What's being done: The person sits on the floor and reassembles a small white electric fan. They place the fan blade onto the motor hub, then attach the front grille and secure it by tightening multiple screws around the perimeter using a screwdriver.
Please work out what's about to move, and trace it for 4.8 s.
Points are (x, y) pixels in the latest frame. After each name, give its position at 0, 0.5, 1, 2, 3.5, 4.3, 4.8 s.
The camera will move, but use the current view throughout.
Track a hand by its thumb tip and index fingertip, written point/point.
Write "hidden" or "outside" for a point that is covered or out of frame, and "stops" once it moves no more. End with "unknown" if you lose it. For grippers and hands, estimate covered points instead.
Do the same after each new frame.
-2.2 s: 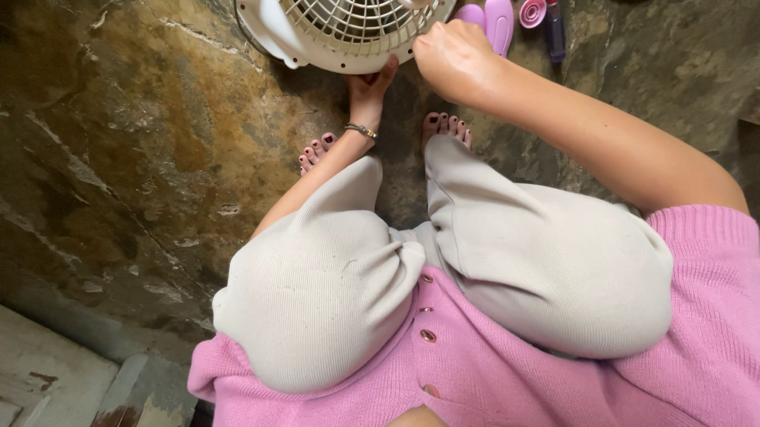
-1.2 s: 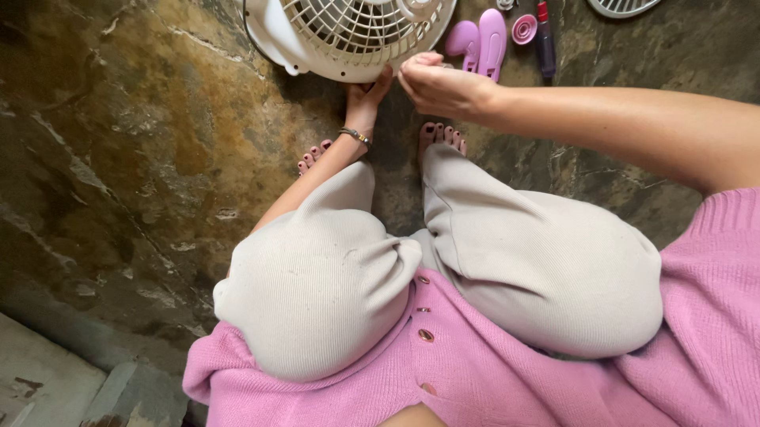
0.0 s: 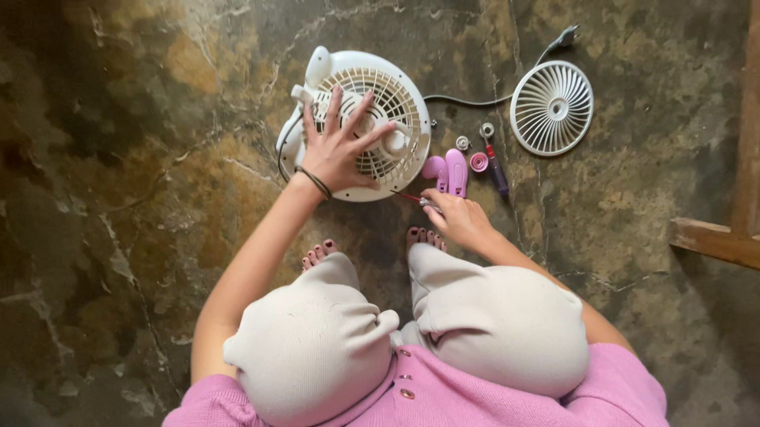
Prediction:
small red-shafted screwdriver: (422, 202) (432, 196) (428, 187) (415, 178) (426, 184) (422, 184) (412, 184)
left hand: (371, 191)/(395, 123) (386, 190)/(392, 129) stops
right hand: (427, 209)/(426, 197) (434, 202)/(437, 190) (429, 197)/(433, 189) (421, 186)/(425, 184) (430, 182)/(438, 191) (430, 180)/(440, 192) (417, 187)/(429, 196)

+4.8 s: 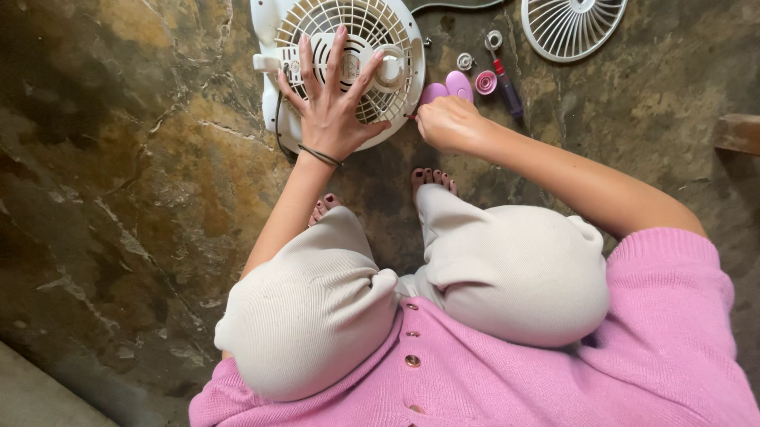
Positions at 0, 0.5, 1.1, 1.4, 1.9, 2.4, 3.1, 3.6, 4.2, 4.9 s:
small red-shafted screwdriver: (416, 117) (423, 121) (433, 125) (429, 121) (428, 119) (436, 117) hidden hidden (431, 118) (424, 123)
right hand: (422, 120)/(437, 129) (424, 118)/(421, 113) (438, 126)/(440, 121) (432, 123)/(435, 118) (432, 114)/(440, 118) (437, 125)/(441, 114) (429, 130)/(430, 127) (425, 132)/(430, 133) (442, 127)/(446, 118) (430, 129)/(430, 123)

